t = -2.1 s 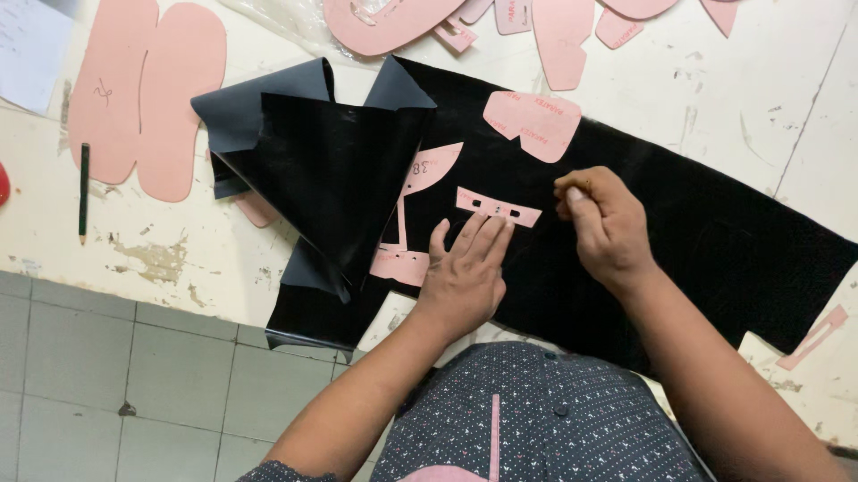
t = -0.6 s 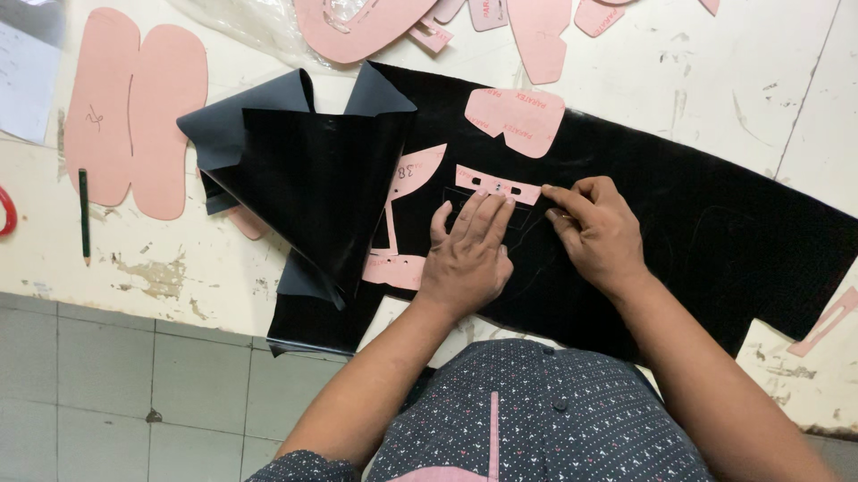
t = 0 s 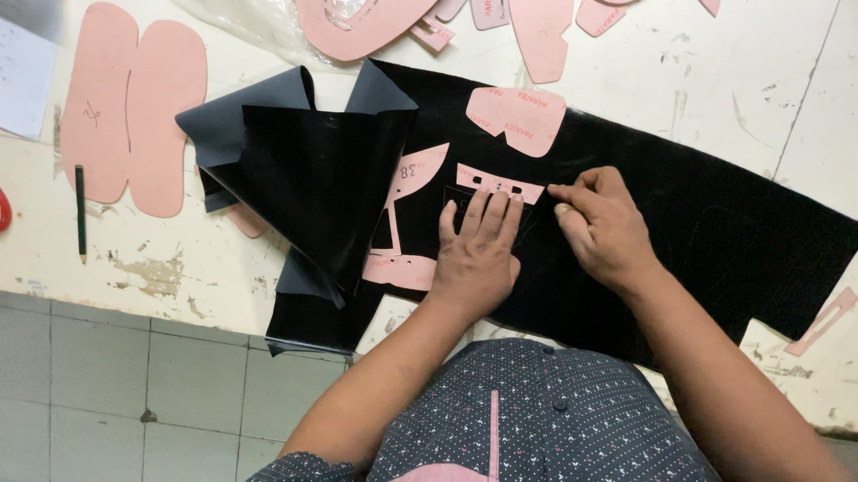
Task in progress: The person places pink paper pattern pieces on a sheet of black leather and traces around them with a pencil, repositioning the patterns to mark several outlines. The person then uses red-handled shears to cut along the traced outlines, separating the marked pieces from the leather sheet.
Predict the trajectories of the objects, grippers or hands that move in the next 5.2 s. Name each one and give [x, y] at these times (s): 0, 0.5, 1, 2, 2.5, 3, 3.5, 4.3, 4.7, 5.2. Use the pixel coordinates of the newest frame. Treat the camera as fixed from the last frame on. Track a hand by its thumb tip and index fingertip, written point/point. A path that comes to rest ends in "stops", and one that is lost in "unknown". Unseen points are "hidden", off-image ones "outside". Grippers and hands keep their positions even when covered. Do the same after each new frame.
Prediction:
pink strip pattern with two holes: [500, 185] [487, 181] [460, 172] [497, 183] [527, 192] [514, 188] [501, 183] [497, 184] [489, 182] [482, 180]
thin gold marking pen: [543, 186] hidden hidden [543, 187] [537, 207] [553, 199] [570, 191] [549, 193] [507, 180] [494, 185]
left hand: [510, 258]/[514, 199] [516, 256]/[517, 214] [520, 255]/[519, 207] [507, 244]/[514, 195] [519, 187]/[519, 186] [523, 148]/[521, 159] [507, 244]/[511, 200] [499, 247]/[509, 200] [498, 249]/[506, 203] [498, 251]/[499, 225]
right hand: [558, 208]/[552, 185] [492, 195]/[493, 187] [457, 185]/[459, 177] [556, 194]/[558, 185] [552, 218]/[553, 209] [497, 209]/[496, 198] [567, 190]/[566, 185] [539, 194]/[539, 189] [497, 187]/[499, 175] [492, 191]/[492, 181]

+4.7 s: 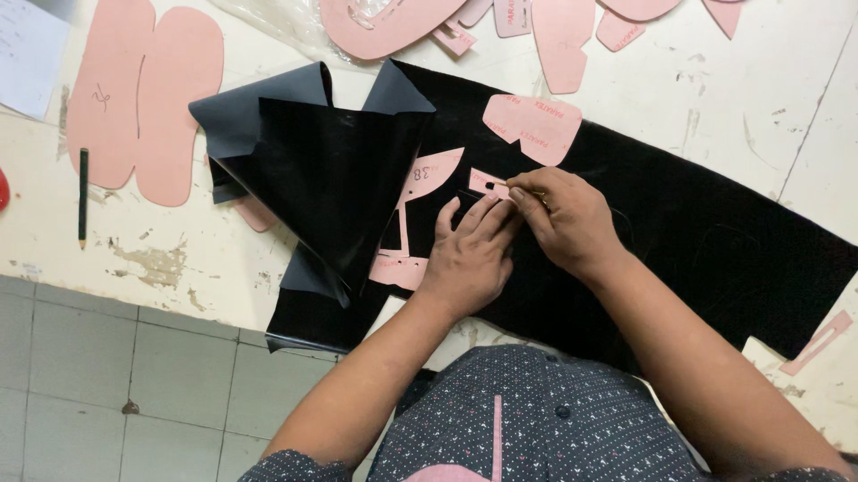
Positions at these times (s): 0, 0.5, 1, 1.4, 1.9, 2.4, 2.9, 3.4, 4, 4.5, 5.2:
pink strip pattern with two holes: [501, 189] [494, 186] [508, 191] [508, 191] [508, 190] [516, 193] [523, 223] [583, 312] [578, 306] stops
thin gold marking pen: [523, 187] [510, 192] [543, 192] [533, 205] [536, 204] [657, 311] [765, 406] [765, 419] [811, 417] [805, 404] [803, 405]
left hand: [507, 256]/[518, 211] [508, 258]/[510, 232] [506, 256]/[521, 208] [507, 255]/[520, 208] [507, 253]/[521, 207] [523, 256]/[524, 197] [526, 269]/[524, 221] [577, 360]/[587, 311] [576, 351]/[585, 302] stops
right hand: [513, 194]/[515, 183] [508, 198]/[508, 188] [534, 194]/[538, 188] [532, 210]/[532, 199] [532, 209]/[533, 202] [731, 337]/[738, 324] [772, 395]/[786, 401] [768, 405]/[782, 406] [813, 411]/[826, 419] [804, 403]/[815, 410] [804, 401]/[816, 410]

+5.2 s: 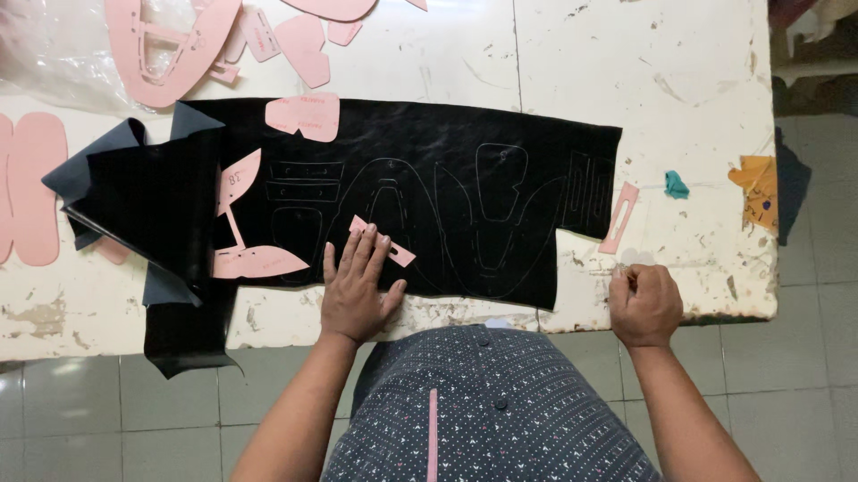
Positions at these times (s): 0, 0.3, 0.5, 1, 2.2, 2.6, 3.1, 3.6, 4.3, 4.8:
pink strip pattern with two holes: [383, 242] [380, 250] [408, 273] [439, 288] [439, 285] [440, 285] [440, 285] [438, 257] [425, 240] [425, 240]
thin gold marking pen: [617, 272] [617, 273] [615, 273] [618, 272] [616, 272] [616, 273] [618, 272] [619, 271] [639, 241] hidden
pink notched heel pattern: [303, 115] [303, 115] [303, 115] [303, 115] [303, 115] [303, 115] [303, 115] [303, 115] [235, 84] [252, 90]
left hand: [401, 282]/[384, 235] [395, 280]/[381, 242] [418, 303]/[411, 269] [436, 315]/[443, 287] [437, 312]/[434, 275] [440, 313]/[435, 276] [433, 305]/[435, 276] [422, 263]/[417, 252] [303, 159]/[284, 125] [324, 309]/[309, 272]
right hand: [616, 268]/[628, 272] [615, 268]/[627, 272] [615, 268]/[627, 272] [614, 268]/[625, 277] [616, 268]/[628, 273] [616, 269]/[627, 273] [616, 269]/[626, 278] [615, 268]/[626, 279] [632, 228]/[645, 237] [604, 228]/[635, 222]

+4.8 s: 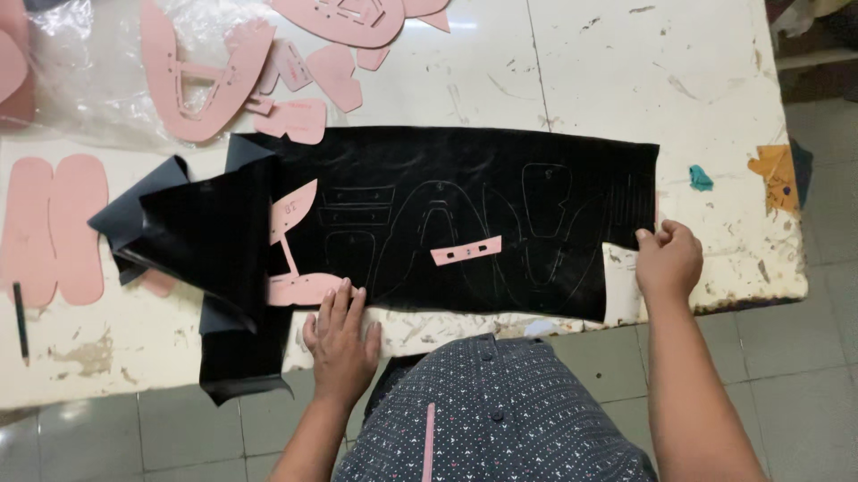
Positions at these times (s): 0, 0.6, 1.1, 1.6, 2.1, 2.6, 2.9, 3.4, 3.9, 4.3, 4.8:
pink strip pattern with two holes: [466, 250] [466, 250] [466, 250] [466, 250] [466, 250] [466, 250] [466, 250] [464, 253] [389, 279] [236, 261] [221, 244]
thin gold marking pen: hidden hidden [654, 235] [654, 253] [647, 232] [581, 232] [546, 231] [493, 231] [389, 245] [239, 224] [210, 203]
pink U-shaped pattern marked 38: [288, 254] [288, 254] [293, 257] [282, 248] [286, 246] [302, 301] [188, 263] [216, 215] stops
pink strip pattern with long slot: [662, 214] [662, 214] [662, 214] [662, 214] [662, 214] [656, 220] [680, 230] [468, 239] [384, 242] [229, 221] [221, 215]
left hand: [376, 324]/[359, 290] [337, 319]/[324, 287] [318, 317]/[297, 286] [293, 307]/[285, 281] [320, 311]/[319, 279] [356, 313]/[356, 305] [206, 239]/[211, 229] [122, 291]/[95, 273] outside outside outside
right hand: [639, 224]/[668, 216] [663, 227]/[693, 224] [627, 239]/[649, 243] [620, 253]/[634, 246] [613, 246]/[640, 247] [623, 237]/[634, 244] [658, 245]/[659, 247] [467, 266]/[477, 244] [353, 278]/[370, 265] [200, 233]/[192, 225] [197, 272]/[179, 255]

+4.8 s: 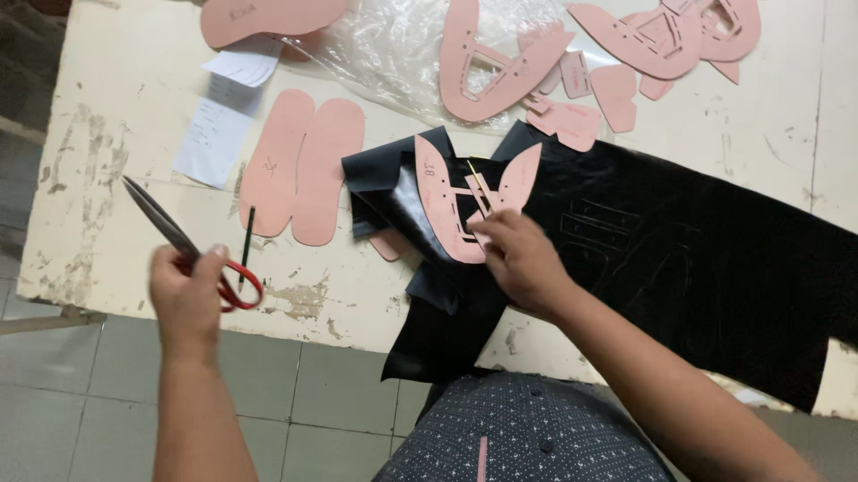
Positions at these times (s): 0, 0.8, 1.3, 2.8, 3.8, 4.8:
black leather sheet: [630, 261] [645, 255] [643, 250] [640, 250] [649, 248] [620, 246]
pink strip pattern with two holes: [480, 228] [494, 251] stops
red-handled shears: [194, 256] [550, 388] [535, 349] [550, 285] [554, 245] [788, 422]
left hand: [220, 250]/[205, 252] [538, 340]/[543, 322] [544, 322]/[544, 325] [546, 313]/[550, 307] [536, 301]/[539, 294] [689, 381]/[695, 362]
right hand: [483, 252]/[469, 231] [567, 405]/[544, 412] [544, 368]/[527, 375] [563, 298]/[543, 314] [566, 247]/[544, 268] [812, 454]/[794, 444]

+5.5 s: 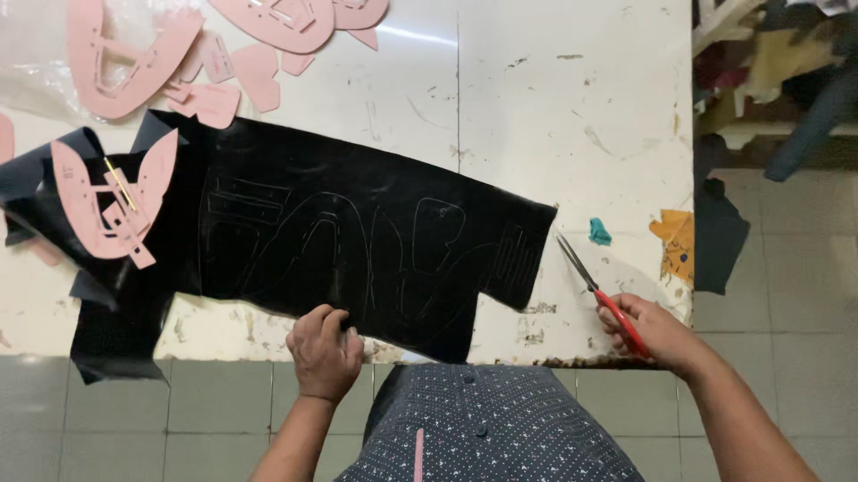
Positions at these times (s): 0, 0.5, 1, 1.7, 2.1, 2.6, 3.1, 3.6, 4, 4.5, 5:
black leather sheet: [315, 225] [332, 229] [334, 229] [339, 233] [336, 235] [340, 237] [333, 234] [341, 249] [343, 256] [344, 266] [344, 264]
red-handled shears: [597, 292] [597, 258] [611, 231] [583, 248] [585, 246] [560, 237] [538, 226] [531, 229] [525, 231] [504, 227] [521, 220]
left hand: [353, 335]/[344, 315] [556, 276]/[538, 254] [544, 257]/[540, 241] [552, 261]/[549, 250] [543, 257]/[543, 250] [554, 261]/[551, 248] [548, 259]/[545, 245] [554, 278]/[554, 266] [558, 290]/[555, 278] [563, 302]/[561, 290] [551, 310]/[552, 301]
right hand: [599, 310]/[597, 317] [616, 275]/[608, 281] [625, 250]/[621, 249] [599, 267]/[595, 258] [603, 265]/[605, 264] [575, 250]/[577, 254] [555, 238]/[559, 244] [544, 239]/[554, 248] [539, 242]/[551, 248] [515, 234]/[530, 242] [528, 216]/[541, 232]

